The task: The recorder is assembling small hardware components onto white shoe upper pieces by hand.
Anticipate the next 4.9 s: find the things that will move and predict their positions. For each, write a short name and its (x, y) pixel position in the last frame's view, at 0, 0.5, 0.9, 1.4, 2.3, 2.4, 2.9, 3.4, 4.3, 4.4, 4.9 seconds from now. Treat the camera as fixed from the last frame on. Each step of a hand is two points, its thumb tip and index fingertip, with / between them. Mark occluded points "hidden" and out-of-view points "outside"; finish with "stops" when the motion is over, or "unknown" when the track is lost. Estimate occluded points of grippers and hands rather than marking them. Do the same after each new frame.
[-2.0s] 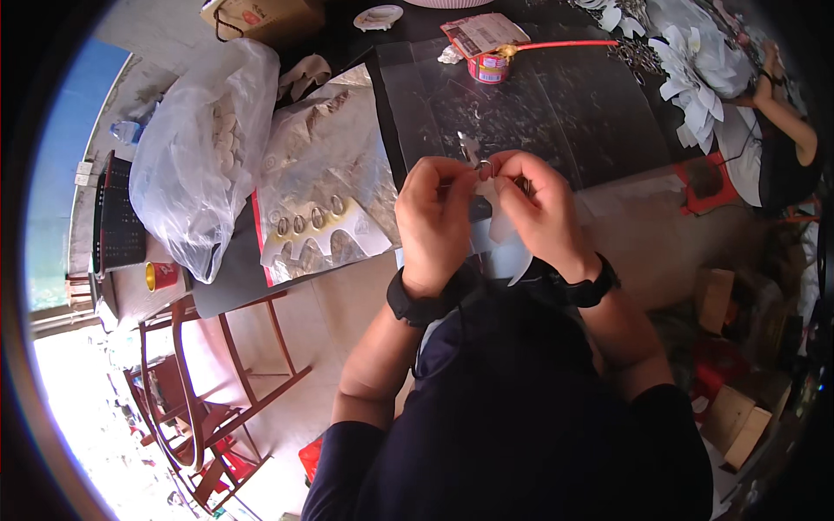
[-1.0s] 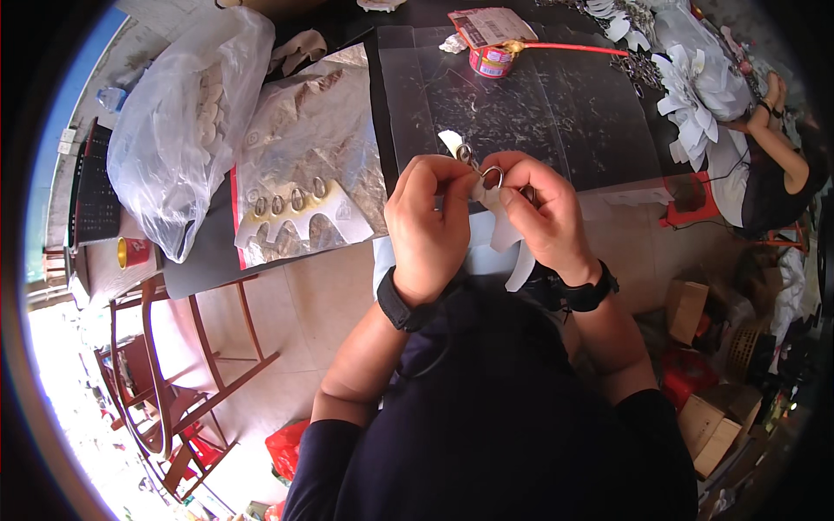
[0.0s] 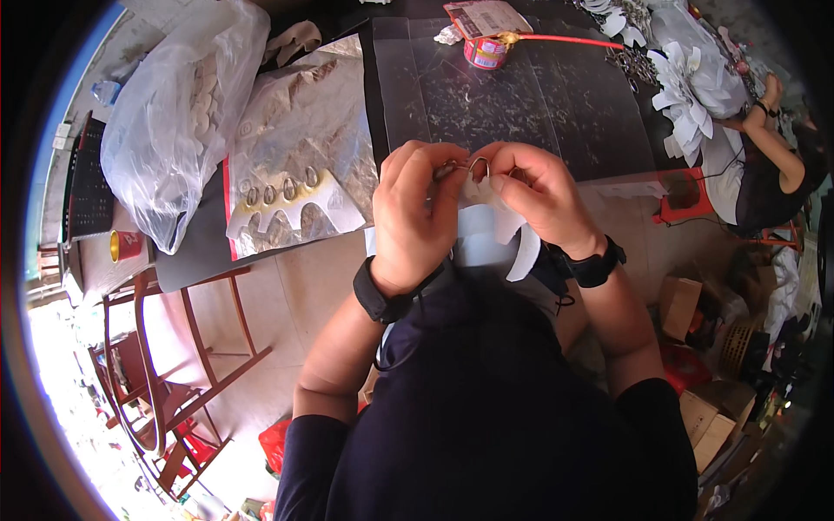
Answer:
white shoe upper piece with metal rings: (478, 190) (468, 190) (469, 202) (468, 208) (466, 210) (465, 208) (469, 205) (473, 204) (469, 198) stops
left hand: (452, 172)/(457, 152) (446, 177)/(442, 169) (451, 183)/(442, 174) (453, 192)/(445, 177) (452, 193)/(441, 176) (451, 191)/(441, 176) (448, 189)/(439, 174) (453, 198)/(450, 168) (457, 199)/(445, 176) stops
right hand: (495, 180)/(496, 188) (488, 177)/(492, 177) (491, 188)/(493, 190) (487, 196)/(492, 197) (485, 197)/(491, 198) (484, 196)/(489, 198) (488, 189)/(492, 190) (497, 184)/(498, 186) (482, 190)/(481, 184) stops

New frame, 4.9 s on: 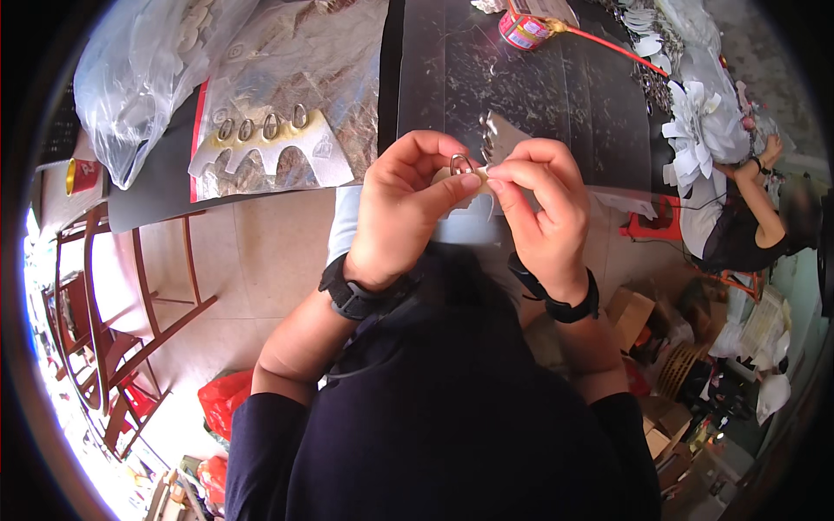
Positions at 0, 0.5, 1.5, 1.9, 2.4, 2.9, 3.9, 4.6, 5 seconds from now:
white shoe upper piece with metal rings: (483, 173) (485, 176) (475, 166) (484, 176) (482, 176) (486, 171) (482, 152) (493, 150) (487, 155)
left hand: (471, 179)/(462, 151) (472, 185)/(459, 163) (449, 153)/(436, 140) (455, 167)/(445, 153) (455, 177)/(450, 156) (461, 189)/(449, 146) (458, 202)/(434, 153) (472, 172)/(482, 158) (477, 148)/(484, 142)
right hand: (498, 175)/(499, 169) (496, 180)/(498, 172) (481, 212)/(460, 192) (484, 197)/(468, 180) (481, 197)/(482, 178) (492, 191)/(501, 165) (480, 191)/(495, 145) (515, 153)/(508, 134) (498, 160)/(498, 150)

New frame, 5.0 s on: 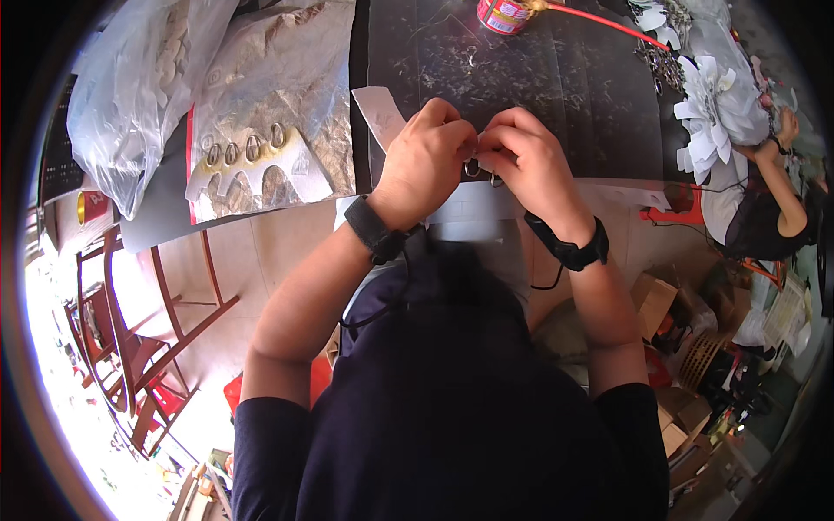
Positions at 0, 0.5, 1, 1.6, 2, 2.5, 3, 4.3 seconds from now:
right hand: (485, 156)/(483, 146) (483, 152)/(491, 149) (487, 156)/(492, 151) (489, 155)/(497, 150) (491, 152)/(500, 149) (490, 151)/(498, 140) (488, 153)/(484, 142) unknown

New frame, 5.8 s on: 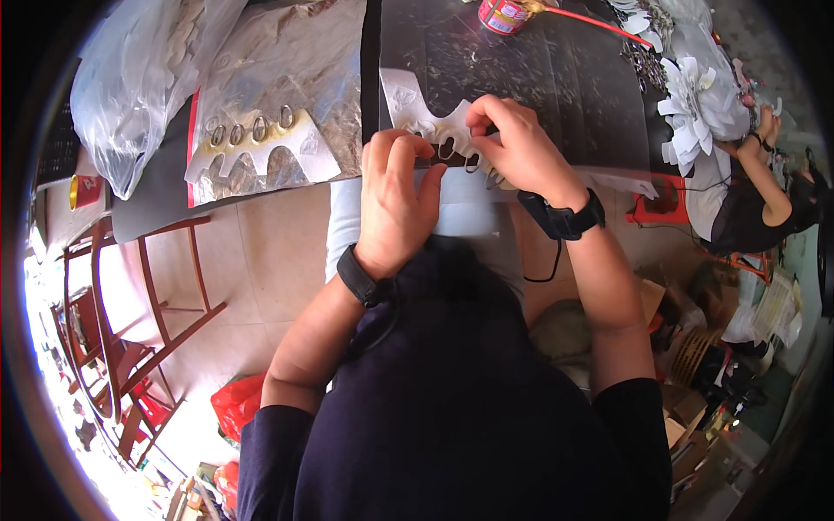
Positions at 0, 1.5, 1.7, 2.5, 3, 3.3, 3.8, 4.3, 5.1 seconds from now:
white shoe upper piece with metal rings: (450, 130) (451, 130) (451, 131) (457, 143) (458, 137) (460, 136) (462, 132) (458, 132) (434, 144)
left hand: (434, 170)/(427, 152) (443, 143)/(416, 97) (439, 138)/(419, 102) (444, 147)/(419, 114) (463, 165)/(430, 110) (455, 154)/(428, 110) (447, 155)/(437, 117) (446, 155)/(436, 119) (420, 147)/(398, 106)
right hand: (476, 140)/(472, 121) (462, 145)/(454, 89) (460, 143)/(454, 89) (472, 145)/(470, 91) (473, 143)/(470, 91) (481, 128)/(480, 81) (472, 152)/(482, 83) (478, 154)/(481, 90) (454, 128)/(460, 113)

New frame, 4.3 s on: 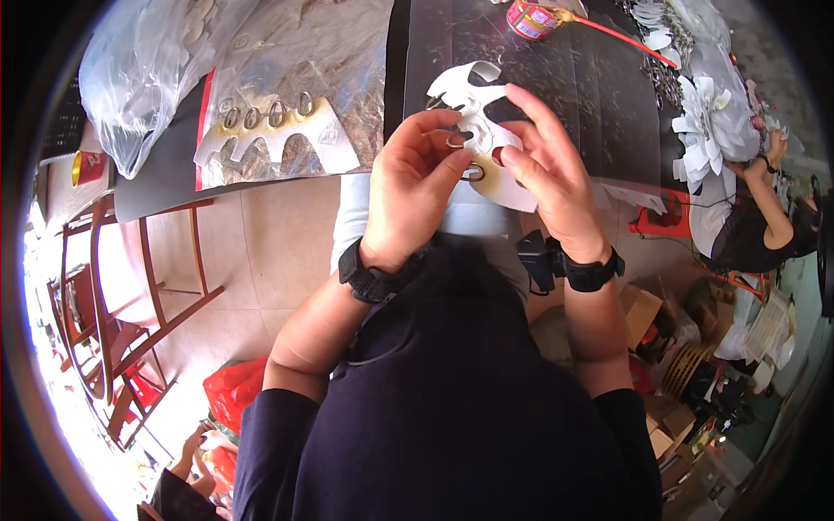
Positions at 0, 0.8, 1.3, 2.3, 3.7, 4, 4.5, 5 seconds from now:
white shoe upper piece with metal rings: (482, 134) (460, 144) (453, 162) (458, 182) (449, 178) (450, 198) (452, 184) (452, 177)
left hand: (468, 156)/(460, 119) (447, 146)/(424, 102) (443, 152)/(382, 90) (452, 161)/(436, 128) (452, 179)/(419, 132) (451, 181)/(432, 146) (447, 179)/(420, 136) (449, 178)/(420, 134)
right hand: (501, 158)/(507, 94) (481, 131)/(488, 115) (480, 145)/(484, 136) (484, 172)/(487, 165) (475, 176)/(476, 170) (470, 181)/(471, 177) (472, 176)/(471, 164) (461, 171)/(464, 161)

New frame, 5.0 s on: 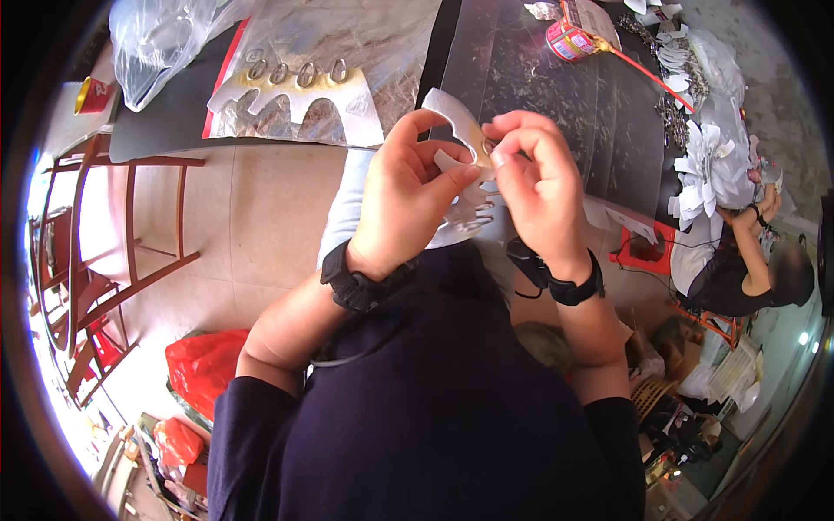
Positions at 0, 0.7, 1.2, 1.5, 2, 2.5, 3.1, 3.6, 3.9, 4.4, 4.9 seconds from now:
white shoe upper piece with metal rings: (477, 172) (480, 154) (470, 157) (476, 158) (514, 186) (502, 190) (495, 160) (506, 164) (523, 124) (504, 118) (488, 121)
left hand: (474, 172)/(452, 124) (477, 162)/(463, 128) (453, 126)/(451, 106) (454, 135)/(457, 114) (460, 167)/(483, 147) (493, 169)/(497, 140) (496, 168)/(479, 119) (496, 109)/(512, 121) (498, 122)/(510, 129) (499, 143)/(501, 135) (476, 136)/(474, 131)
right hand: (486, 168)/(493, 158) (493, 166)/(501, 123) (482, 164)/(501, 117) (499, 168)/(520, 126) (539, 192)/(550, 153) (527, 187)/(526, 161) (518, 162)/(526, 151) (518, 141)/(527, 134) (526, 136)/(531, 128) (512, 149)/(523, 140) (502, 146)/(518, 141)

